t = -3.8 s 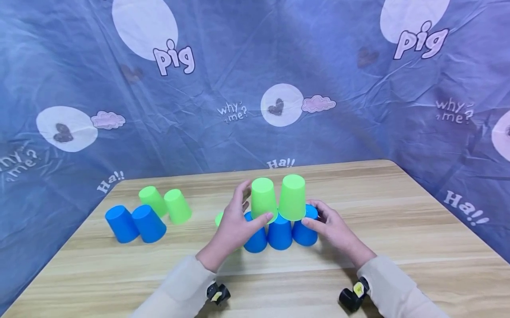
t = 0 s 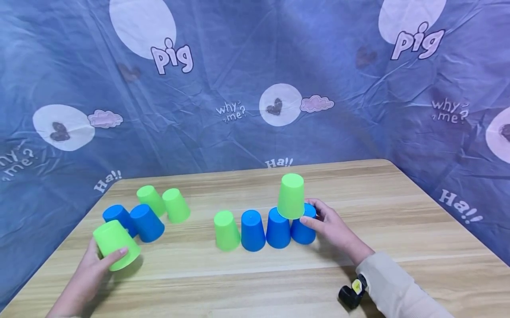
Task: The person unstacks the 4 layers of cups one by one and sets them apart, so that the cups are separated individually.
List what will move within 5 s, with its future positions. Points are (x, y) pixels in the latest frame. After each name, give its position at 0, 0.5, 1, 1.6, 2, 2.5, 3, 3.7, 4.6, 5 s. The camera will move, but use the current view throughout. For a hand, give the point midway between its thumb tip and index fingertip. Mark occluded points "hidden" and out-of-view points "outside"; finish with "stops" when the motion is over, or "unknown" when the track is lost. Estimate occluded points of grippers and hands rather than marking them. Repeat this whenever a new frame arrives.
left hand: (119, 243) (123, 242) (123, 243) (120, 246) (112, 237) (142, 214) (194, 203) (263, 191) (300, 185) (302, 186)

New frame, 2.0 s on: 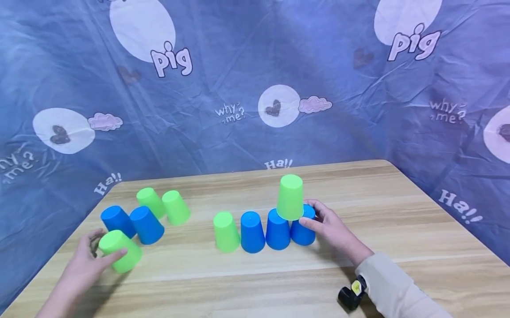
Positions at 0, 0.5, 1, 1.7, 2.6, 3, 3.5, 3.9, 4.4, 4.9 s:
green plastic cup: (291, 197) (291, 197) (291, 197) (291, 197) (291, 196) (291, 196) (291, 195) (287, 194) (266, 191) (242, 191)
left hand: (111, 239) (141, 215) (192, 203) (262, 191) (298, 185) (301, 187) (301, 186) (297, 184) (275, 182) (250, 180)

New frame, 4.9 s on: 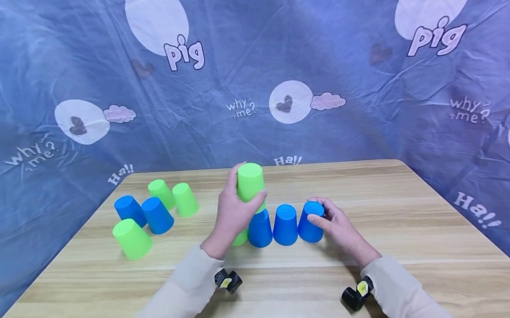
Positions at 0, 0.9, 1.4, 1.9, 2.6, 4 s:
green plastic cup: (252, 187) (198, 198) (173, 212) (164, 227) (162, 235) (164, 235)
left hand: (260, 177) (202, 190) (175, 202) (164, 220) (161, 230) (175, 210)

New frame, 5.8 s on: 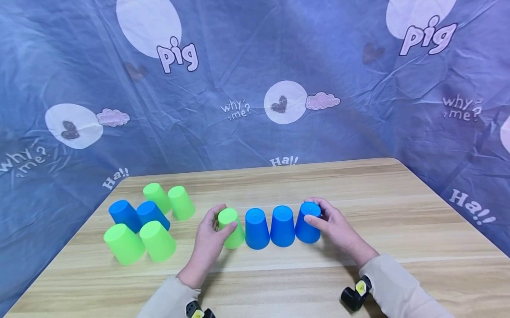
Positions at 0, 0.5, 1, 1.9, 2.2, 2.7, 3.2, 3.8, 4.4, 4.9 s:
green plastic cup: (231, 228) (230, 226) (214, 221) (190, 218) stops
left hand: (234, 216) (232, 213) (215, 208) (186, 205) (183, 206) (183, 207) (182, 207) (208, 197) (246, 213) (261, 222)

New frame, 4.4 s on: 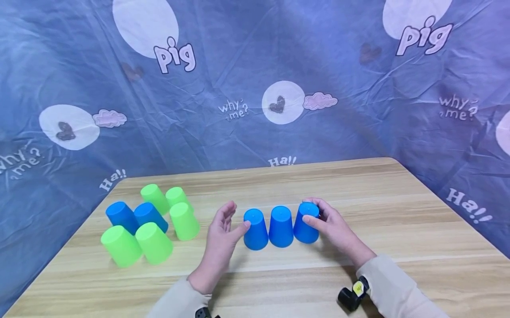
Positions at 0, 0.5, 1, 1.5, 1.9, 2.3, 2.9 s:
blue plastic cup: (255, 229) (256, 229) (255, 229) (255, 230) (252, 227) (244, 223) (212, 211)
left hand: (244, 213) (259, 222) (262, 225) (263, 227) (259, 223) (253, 219) (218, 209)

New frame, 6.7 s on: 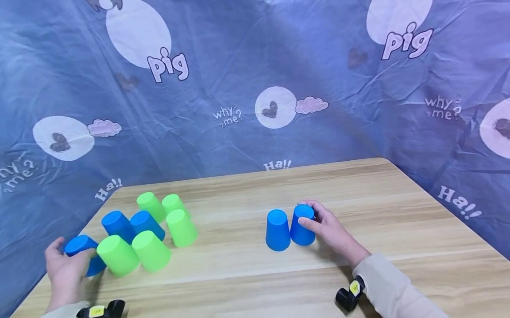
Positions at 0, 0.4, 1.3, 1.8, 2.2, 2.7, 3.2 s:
left hand: (75, 248) (79, 208) (241, 225) (269, 226) (281, 218) (286, 213) (284, 214)

